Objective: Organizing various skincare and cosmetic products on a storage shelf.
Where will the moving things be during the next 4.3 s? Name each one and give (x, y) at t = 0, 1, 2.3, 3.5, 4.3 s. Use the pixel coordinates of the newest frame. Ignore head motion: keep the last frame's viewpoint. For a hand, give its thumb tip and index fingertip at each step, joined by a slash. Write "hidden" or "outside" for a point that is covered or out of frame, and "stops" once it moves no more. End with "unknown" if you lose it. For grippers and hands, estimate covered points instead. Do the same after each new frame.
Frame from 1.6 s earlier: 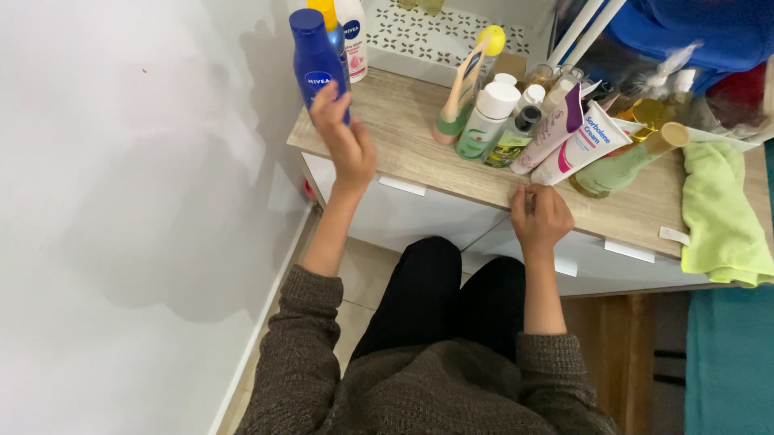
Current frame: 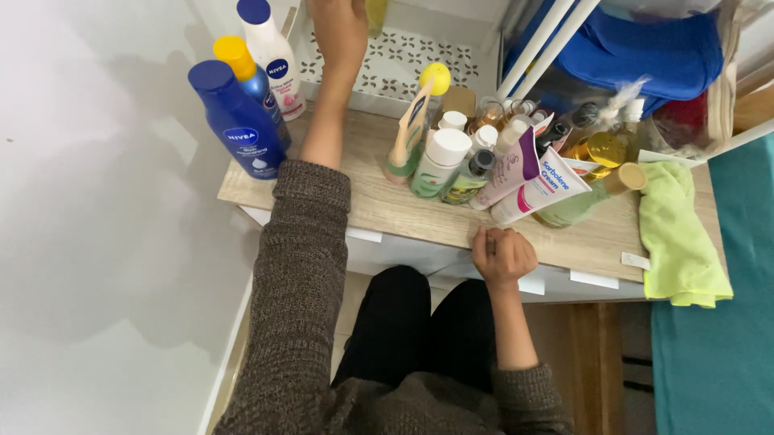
yellow oil bottle with gold cap: hidden (331, 110) (299, 74) stops
yellow oil bottle with gold cap: hidden hidden hidden (345, 30) (246, 134)
right hand: (486, 225)/(491, 236) (484, 234)/(492, 243) (344, 78)/(364, 39) (360, 20)/(399, 7) (297, 135)/(324, 105)

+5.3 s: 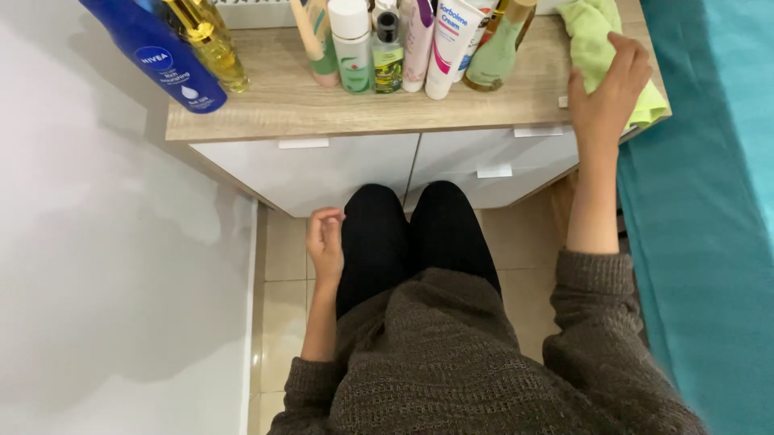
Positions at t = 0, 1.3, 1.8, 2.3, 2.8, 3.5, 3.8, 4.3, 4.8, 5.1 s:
lime green cleaning cloth: (605, 60) (413, 238) (411, 239) (392, 203) (378, 254) (429, 195) (427, 205) (419, 238) stops
left hand: (327, 216)/(330, 212) (405, 227)/(409, 207) (372, 226)/(397, 202) (364, 227)/(354, 213) (345, 275)/(353, 250) (339, 190)/(337, 174) (326, 237)/(328, 227) (358, 232)/(349, 217) (362, 212)/(356, 206) (361, 212)/(354, 207)
right hand: (578, 86)/(607, 45) (433, 218)/(434, 198) (441, 222)/(436, 210) (452, 239)/(451, 234) (404, 251)/(410, 228) (537, 162)/(545, 150) (543, 211)/(539, 200) (486, 220)/(494, 206) (488, 207)/(481, 181) (482, 212)/(483, 200)

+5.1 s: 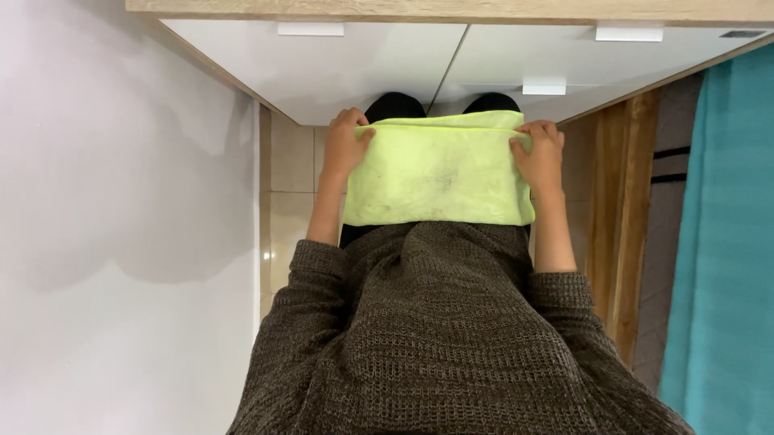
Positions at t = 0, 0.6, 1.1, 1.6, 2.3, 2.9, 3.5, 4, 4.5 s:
lime green cleaning cloth: (440, 169) (439, 164) (441, 165) (433, 164) (401, 163) (396, 172) (389, 170) (394, 163) (390, 170)
left hand: (372, 131)/(364, 125) (382, 136)/(359, 103) (417, 172)/(402, 138) (361, 157)/(347, 140) (363, 153)/(358, 144) (367, 152)/(367, 149) (373, 148)/(364, 152) (362, 144)/(355, 136) (373, 228)/(380, 193)
right hand: (514, 143)/(518, 128) (501, 129)/(522, 101) (495, 156)/(531, 133) (486, 158)/(510, 119) (386, 192)/(380, 149) (419, 172)/(419, 164) (395, 208)/(378, 187) (394, 224)/(377, 216) (437, 209)/(409, 199)

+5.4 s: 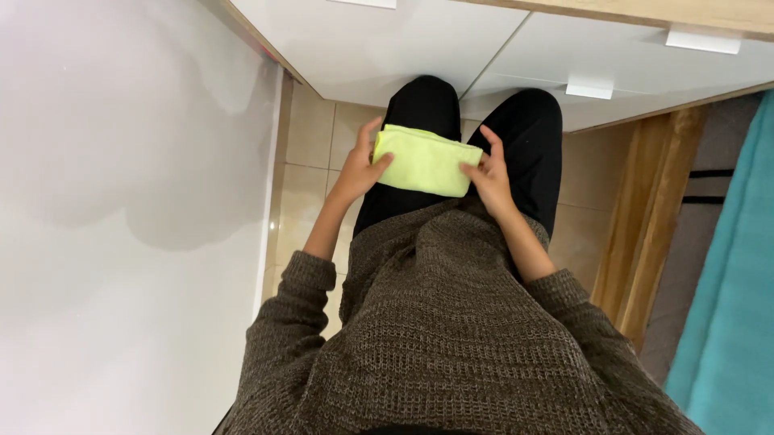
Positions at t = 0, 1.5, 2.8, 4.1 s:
lime green cleaning cloth: (426, 161) (431, 167) (423, 149) (449, 159)
left hand: (395, 152)/(382, 120) (444, 168)/(443, 134) (411, 138)/(402, 154) (440, 145)/(445, 128)
right hand: (465, 159)/(478, 130) (454, 168)/(459, 154) (438, 139)/(446, 125) (439, 157)/(480, 107)

